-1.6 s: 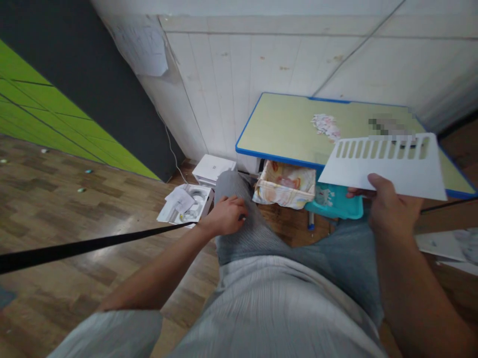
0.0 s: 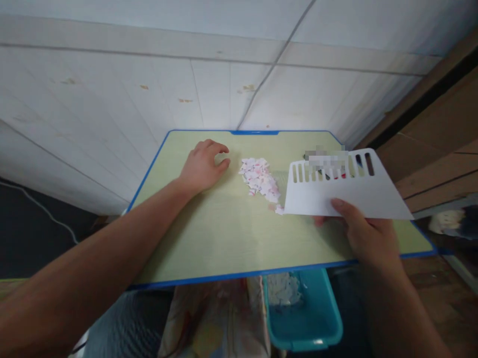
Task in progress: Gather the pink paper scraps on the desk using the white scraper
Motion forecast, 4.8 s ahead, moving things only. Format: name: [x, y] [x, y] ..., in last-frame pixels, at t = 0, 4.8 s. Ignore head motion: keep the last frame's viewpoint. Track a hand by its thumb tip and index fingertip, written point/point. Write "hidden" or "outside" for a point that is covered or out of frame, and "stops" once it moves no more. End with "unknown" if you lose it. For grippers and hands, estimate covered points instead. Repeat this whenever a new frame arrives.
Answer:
white slotted plastic scraper: [344, 187] [341, 199]
small pale pink paper scrap: [279, 210] [284, 235]
right hand: [326, 196]/[326, 212] [329, 211]/[341, 205]

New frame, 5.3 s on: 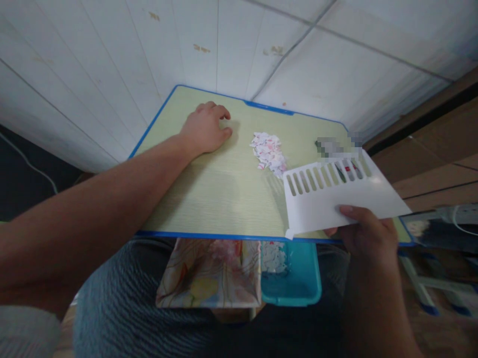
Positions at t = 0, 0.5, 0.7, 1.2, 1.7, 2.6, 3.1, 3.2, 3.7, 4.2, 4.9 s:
white slotted plastic scraper: [340, 194] [343, 196] [367, 178] [361, 170] [367, 176] [352, 180] [340, 193] [341, 193] [336, 194] [355, 164] [349, 168]
small pale pink paper scrap: hidden hidden [298, 178] [298, 178] [299, 186] [293, 203] [295, 236] [293, 237] [293, 241] hidden hidden
left hand: [237, 133]/[233, 124] [236, 133]/[233, 121] [231, 130]/[230, 122] [226, 130]/[228, 121] stops
right hand: [331, 205]/[336, 188] [342, 204]/[344, 184] [352, 189]/[365, 175] [344, 179]/[353, 177] [351, 183]/[363, 180] [346, 189]/[360, 185] [337, 202]/[344, 198] [339, 202]/[344, 197] [332, 204]/[338, 215] [340, 173]/[350, 170] [335, 178]/[347, 173]

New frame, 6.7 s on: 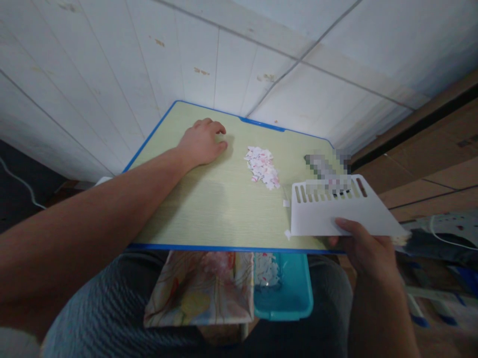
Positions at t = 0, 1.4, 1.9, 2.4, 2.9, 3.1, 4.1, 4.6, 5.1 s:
small pale pink paper scrap: [286, 203] hidden [293, 242] [293, 260] hidden hidden hidden hidden hidden

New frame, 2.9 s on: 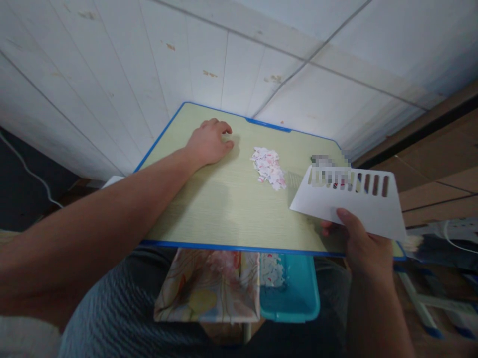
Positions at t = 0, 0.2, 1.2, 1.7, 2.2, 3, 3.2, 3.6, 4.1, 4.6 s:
white slotted plastic scraper: [348, 199] [346, 200] hidden hidden hidden hidden [293, 194] [277, 191] [269, 193] [301, 184]
left hand: [229, 145]/[231, 136] [229, 145]/[232, 136] [231, 146]/[235, 135] [231, 145]/[236, 135] [232, 146]/[236, 136] [232, 142]/[235, 133] [233, 141]/[235, 133] [236, 139]/[241, 127] [231, 138]/[236, 129] [230, 139]/[235, 129]

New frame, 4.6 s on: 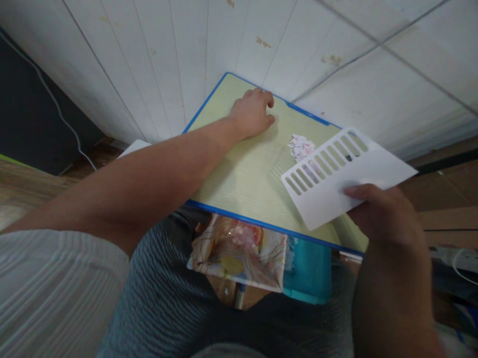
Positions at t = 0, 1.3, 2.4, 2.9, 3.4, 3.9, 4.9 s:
white slotted plastic scraper: [341, 176] [382, 187] [341, 204] [336, 205] [340, 204] [363, 176] [346, 175]
left hand: [265, 120]/[272, 110] [258, 117]/[262, 112] [253, 120]/[256, 118] [252, 121]/[254, 119] [255, 120]/[255, 119] stops
right hand: [336, 186]/[342, 158] [374, 188]/[373, 190] [324, 207]/[313, 230] [322, 212]/[311, 236] [326, 212]/[317, 232] [342, 180]/[336, 187] [328, 183]/[318, 193]

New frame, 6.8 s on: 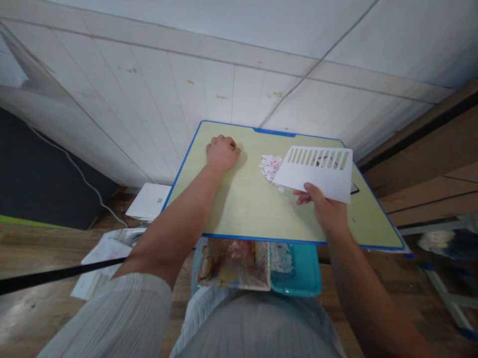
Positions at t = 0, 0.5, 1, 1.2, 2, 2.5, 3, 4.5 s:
white slotted plastic scraper: [315, 172] [312, 170] [307, 173] [309, 174] [312, 176] [313, 177] [317, 178] [324, 186]
small pale pink paper scrap: hidden hidden [265, 188] [267, 186] [267, 186] [269, 193] [273, 194] [283, 203]
right hand: [301, 183]/[304, 186] [297, 180]/[297, 185] [296, 184]/[297, 190] [296, 183]/[299, 187] [298, 187]/[298, 199] [300, 188]/[302, 195] [305, 192]/[305, 197] [311, 197]/[312, 214]

